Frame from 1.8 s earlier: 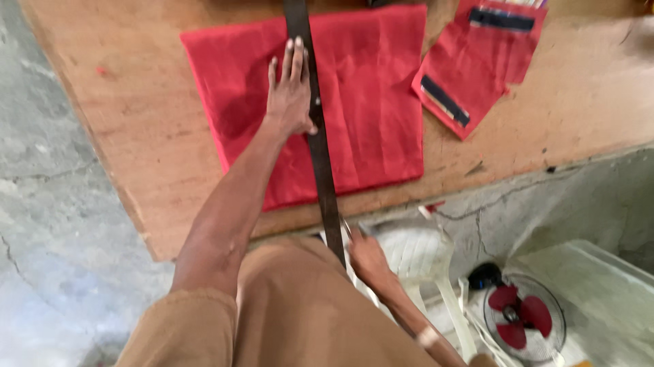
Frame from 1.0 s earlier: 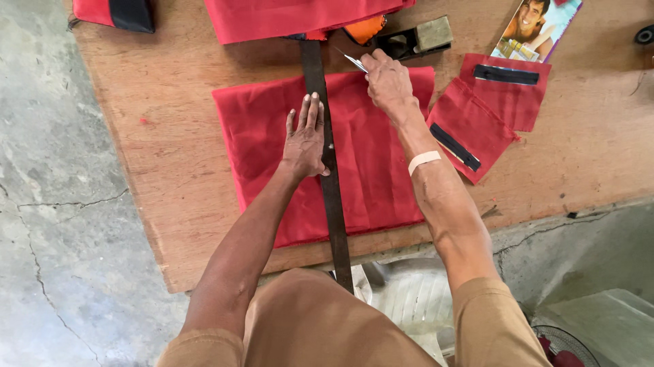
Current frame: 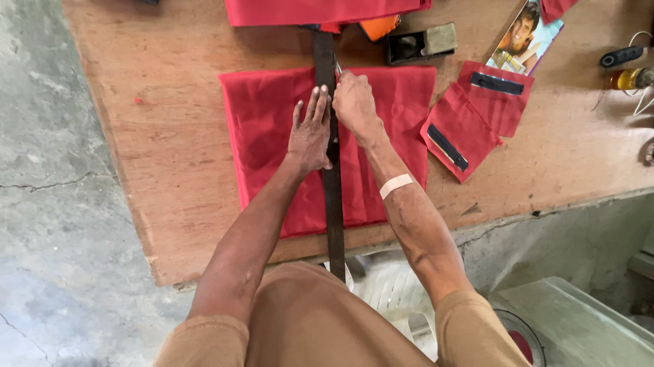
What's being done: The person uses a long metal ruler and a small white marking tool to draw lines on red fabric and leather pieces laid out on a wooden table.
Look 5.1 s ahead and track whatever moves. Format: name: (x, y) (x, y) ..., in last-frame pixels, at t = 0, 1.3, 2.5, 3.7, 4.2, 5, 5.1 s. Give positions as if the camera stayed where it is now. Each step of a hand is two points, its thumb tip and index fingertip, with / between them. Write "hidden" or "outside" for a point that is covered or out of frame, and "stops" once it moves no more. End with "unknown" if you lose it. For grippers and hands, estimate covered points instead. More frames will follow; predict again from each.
silver utility knife: (338, 71) (395, 111) (335, 81) (367, 237) (365, 65) (393, 117) (393, 120)
left hand: (328, 168)/(326, 95) (327, 173)/(325, 98) (326, 168)/(326, 94) (327, 173)/(325, 99) (331, 169)/(328, 95) (341, 176)/(337, 127) (333, 186)/(320, 147)
right hand: (339, 87)/(344, 84) (399, 120)/(399, 115) (335, 93)/(341, 94) (367, 244)/(371, 242) (389, 77)/(377, 61) (400, 135)/(412, 124) (401, 142)/(414, 131)

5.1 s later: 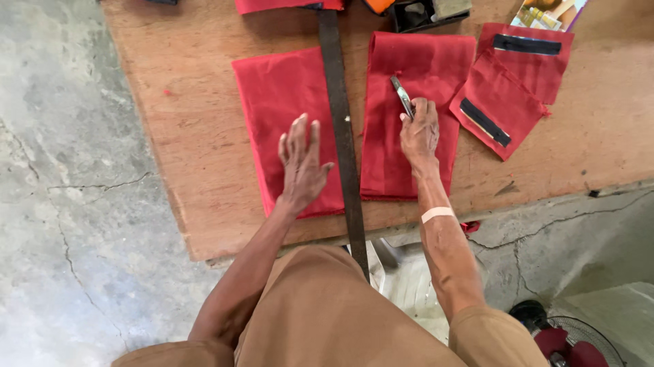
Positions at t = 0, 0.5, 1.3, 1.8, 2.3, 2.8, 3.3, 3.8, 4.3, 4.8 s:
long dark metal ruler: (344, 141) (350, 129) (450, 136) (439, 115) (439, 111) (443, 115) (450, 102) stops
small red panel with black zipper: (497, 105) (497, 105) (497, 105) (497, 105) (497, 105) (497, 105) (502, 94) (437, 125) (287, 96) (284, 95)
left hand: (332, 163)/(311, 120) (283, 183)/(257, 171) (281, 190)/(261, 180) (281, 195)/(265, 182) (282, 192)/(266, 179) (294, 197)/(272, 180) (291, 188)/(275, 172) (328, 165)/(326, 144) (249, 109)/(242, 96) (295, 155)/(276, 123)
right hand: (403, 114)/(414, 100) (360, 229)/(371, 226) (403, 234)/(408, 237) (415, 196)/(424, 202) (410, 201)/(430, 195) (426, 176)/(439, 169) (492, 112)/(542, 134) (457, 134)/(490, 104) (319, 108)/(333, 90) (336, 112)/(341, 99)

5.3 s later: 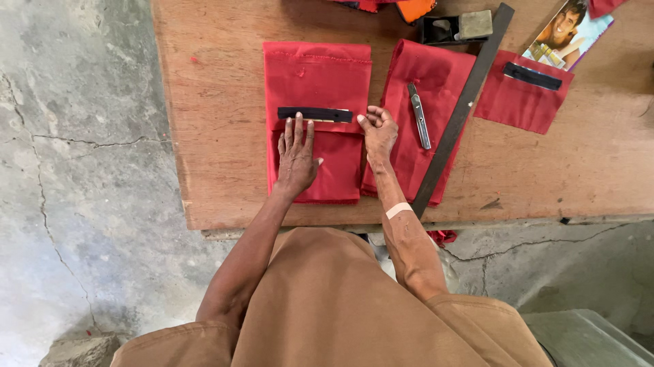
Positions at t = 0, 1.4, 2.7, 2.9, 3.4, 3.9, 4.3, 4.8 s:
folded red fabric piece: (321, 138) (321, 138) (323, 124) (323, 126) (329, 141) (329, 145) (328, 147) (324, 143)
small red panel with black zipper: (318, 95) (324, 94) (505, 115) stops
left hand: (321, 161)/(311, 120) (326, 154)/(312, 117) (309, 159)/(302, 146) (297, 140)/(282, 123) (324, 143)/(308, 117) (329, 138)/(324, 126) (321, 153)/(318, 137) (301, 175)/(298, 158)
right hand: (360, 116)/(368, 108) (359, 107)/(368, 98) (339, 192)/(350, 159) (354, 169)/(353, 150) (354, 152)/(351, 134) (359, 161)/(362, 131) (358, 156)/(356, 136) (372, 161)/(369, 151)

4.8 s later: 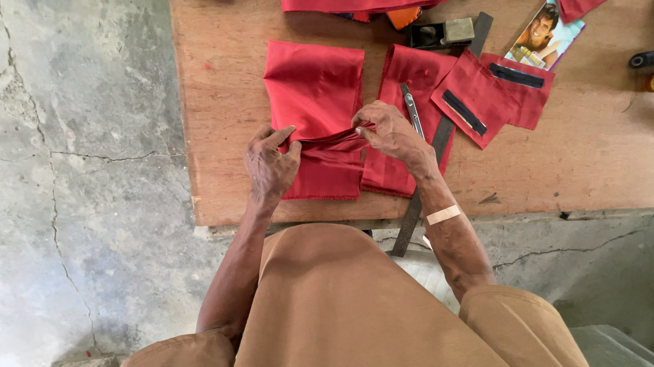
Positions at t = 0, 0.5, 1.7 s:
left hand: (295, 141)/(292, 126) (302, 147)/(298, 128) (282, 122)/(283, 95)
right hand: (359, 133)/(356, 125) (315, 156)/(315, 130) (305, 106)/(287, 98)

